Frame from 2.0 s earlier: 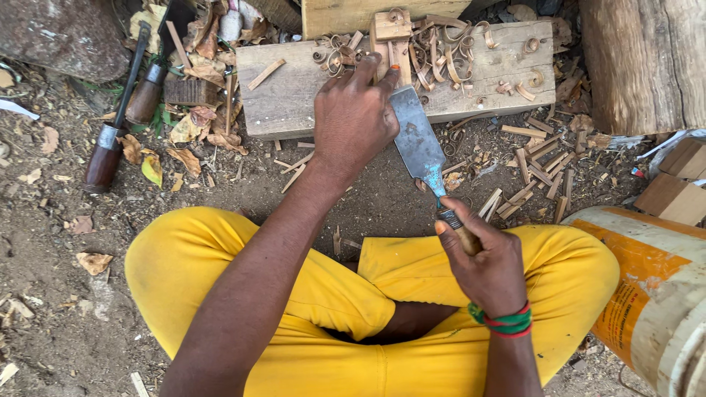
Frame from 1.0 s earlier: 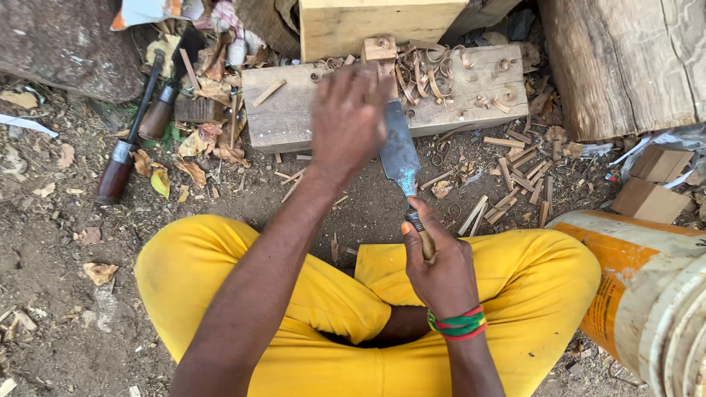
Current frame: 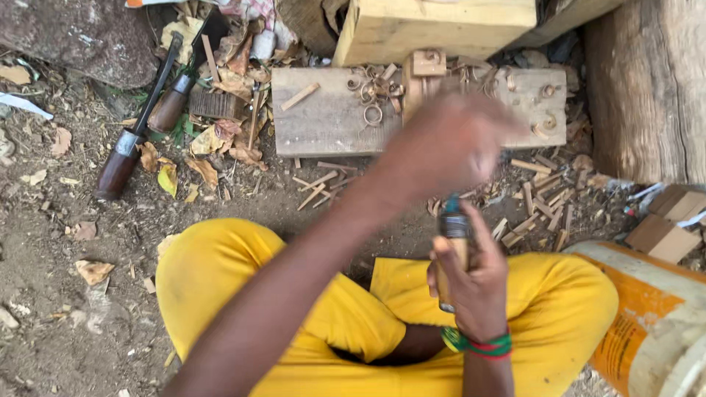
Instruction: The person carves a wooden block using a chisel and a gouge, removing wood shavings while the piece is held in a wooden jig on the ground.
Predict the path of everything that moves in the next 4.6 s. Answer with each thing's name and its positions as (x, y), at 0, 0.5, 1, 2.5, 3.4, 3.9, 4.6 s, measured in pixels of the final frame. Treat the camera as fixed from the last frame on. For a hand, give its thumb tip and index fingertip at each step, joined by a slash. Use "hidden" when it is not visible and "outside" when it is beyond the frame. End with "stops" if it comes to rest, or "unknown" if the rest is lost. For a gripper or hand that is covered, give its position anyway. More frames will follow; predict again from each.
wide flat chisel with wooden handle: (451, 204) (457, 213) (458, 211) (486, 193) (453, 214) (445, 208) (432, 159)
left hand: (462, 143)/(501, 137) (388, 128)/(431, 100) (408, 127)/(430, 103) (382, 111)/(409, 86) (406, 128)/(427, 109) (421, 171)/(422, 154) (405, 140)/(421, 123)
right hand: (439, 244)/(454, 207) (451, 267)/(464, 236) (453, 263)/(465, 235) (460, 247)/(479, 212) (446, 268)/(461, 236) (438, 264)/(452, 228) (419, 218)/(432, 178)

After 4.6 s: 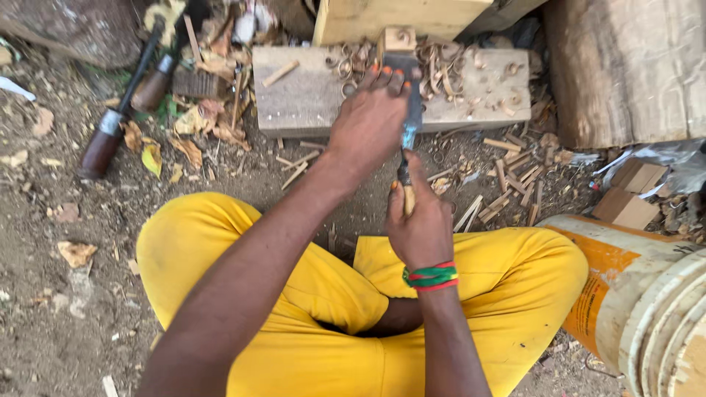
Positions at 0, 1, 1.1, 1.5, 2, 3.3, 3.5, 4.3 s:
wide flat chisel with wooden handle: (409, 132) (429, 195) (423, 201) (407, 210) (421, 213) (557, 250) (558, 253) (574, 236)
left hand: (384, 117)/(398, 102) (388, 75)/(384, 39) (388, 75)/(385, 40) (390, 79)/(388, 44) (360, 104)/(367, 85) (354, 353)/(359, 348) (357, 360)/(361, 356) (373, 362)/(375, 362)
right hand: (398, 186)/(409, 147) (422, 249)/(432, 223) (420, 255)/(428, 228) (418, 260)/(415, 234) (428, 263)/(427, 230) (522, 298)/(542, 269) (526, 302)/(545, 272) (540, 284)/(551, 255)

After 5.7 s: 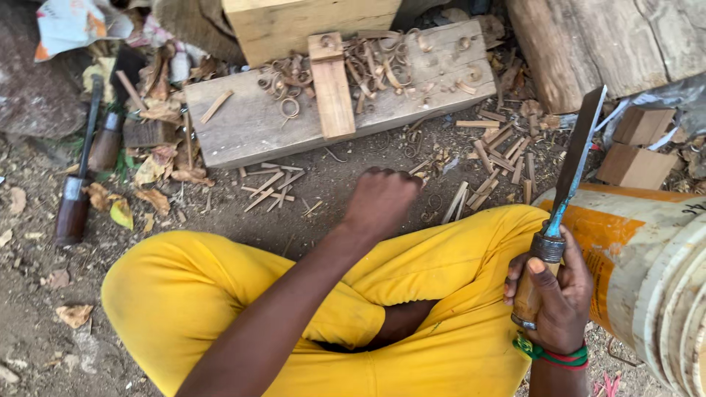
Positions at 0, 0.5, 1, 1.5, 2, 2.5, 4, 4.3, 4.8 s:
wide flat chisel with wooden handle: (560, 201) (562, 205) (557, 202) (547, 196) (538, 196) (538, 195) (373, 205) (362, 208) (359, 206)
thin pale wood strip: (483, 157) (456, 151) (419, 143) (354, 99) (334, 94) (335, 92) (337, 84) stops
left hand: (405, 192)/(401, 191) (461, 152)/(477, 143) (410, 157)/(425, 141) (353, 102)/(356, 78) (337, 94)/(323, 70) (335, 102)/(329, 71) (305, 130)/(336, 86) (320, 139)/(336, 85) (321, 141)/(333, 85)
right hand: (536, 258)/(546, 222) (538, 260)/(549, 222) (530, 256)/(543, 219) (519, 254)/(535, 219) (513, 250)/(529, 216) (512, 247)/(528, 215) (376, 271)/(386, 231) (365, 270)/(373, 229) (360, 271)/(371, 228)

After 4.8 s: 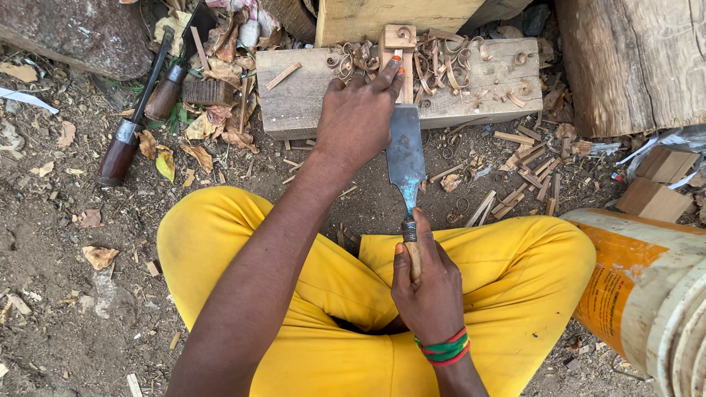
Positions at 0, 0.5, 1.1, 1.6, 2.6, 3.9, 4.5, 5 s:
wide flat chisel with wooden handle: (408, 187) (409, 187) (409, 187) (410, 186) (412, 177) (455, 157) (420, 186) (409, 163)
left hand: (370, 126)/(394, 77) (372, 122)/(395, 76) (371, 121)/(395, 74) (373, 122)/(394, 76) (393, 147)/(394, 124) (342, 88)/(369, 59) (384, 114)/(394, 80) (369, 105)/(396, 78)
right hand: (400, 248)/(416, 209) (401, 245)/(418, 211) (402, 244)/(418, 209) (402, 244)/(417, 209) (395, 237)/(411, 202) (426, 213)/(452, 174) (414, 238)/(428, 210) (401, 219)/(412, 184)

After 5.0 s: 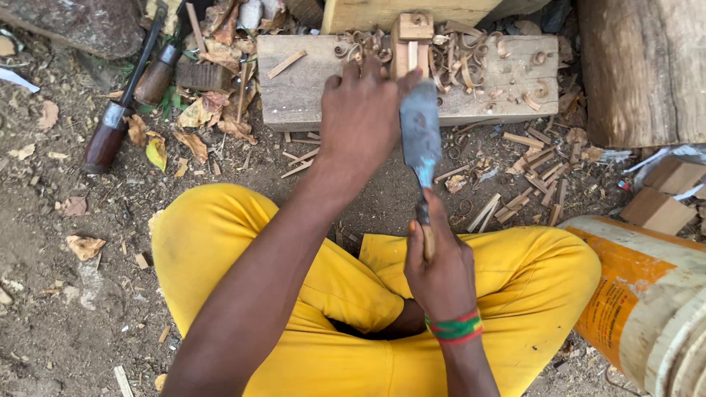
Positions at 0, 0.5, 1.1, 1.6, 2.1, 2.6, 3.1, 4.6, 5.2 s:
wide flat chisel with wooden handle: (425, 168) (410, 124) (463, 189) (445, 189) (433, 196) (427, 189) (431, 182) (452, 187) (440, 189)
left hand: (384, 101)/(414, 74) (384, 108)/(385, 89) (388, 110)/(409, 83) (391, 102)/(403, 88) (388, 104)/(408, 85) (385, 104)/(407, 86) (401, 139)/(408, 126) (386, 84)/(411, 69) (401, 108)/(404, 86)
right hand: (414, 226)/(427, 189) (395, 186)/(407, 144) (447, 241)/(462, 210) (433, 243)/(445, 212) (424, 250)/(438, 220) (418, 247)/(431, 215) (422, 242)/(432, 206) (436, 240)/(453, 209) (432, 243)/(446, 214)

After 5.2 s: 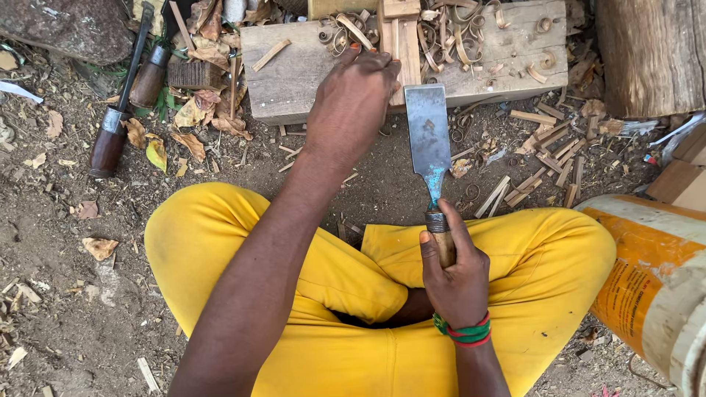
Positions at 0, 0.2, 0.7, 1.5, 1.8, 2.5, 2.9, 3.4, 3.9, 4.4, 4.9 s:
wide flat chisel with wooden handle: (432, 176) (432, 176) (434, 177) (440, 174) (438, 177) (421, 173) (419, 172) (411, 145) (413, 120) (436, 188) (421, 170)
left hand: (390, 92)/(392, 69) (392, 85)/(394, 73) (384, 90)/(398, 76) (385, 96)/(397, 87) (377, 98)/(399, 73) (374, 94)/(397, 72) (381, 96)/(394, 78) (403, 119)/(408, 92) (363, 96)/(374, 57) (382, 85)/(400, 53) (378, 80)/(402, 51)
right hand: (424, 233)/(440, 203) (421, 237)/(439, 200) (424, 234)/(442, 202) (429, 230)/(449, 201) (427, 236)/(448, 202) (414, 235)/(430, 199) (415, 229)/(428, 192) (404, 196)/(414, 156) (411, 185)/(426, 145) (428, 243)/(444, 211) (415, 226)/(429, 191)

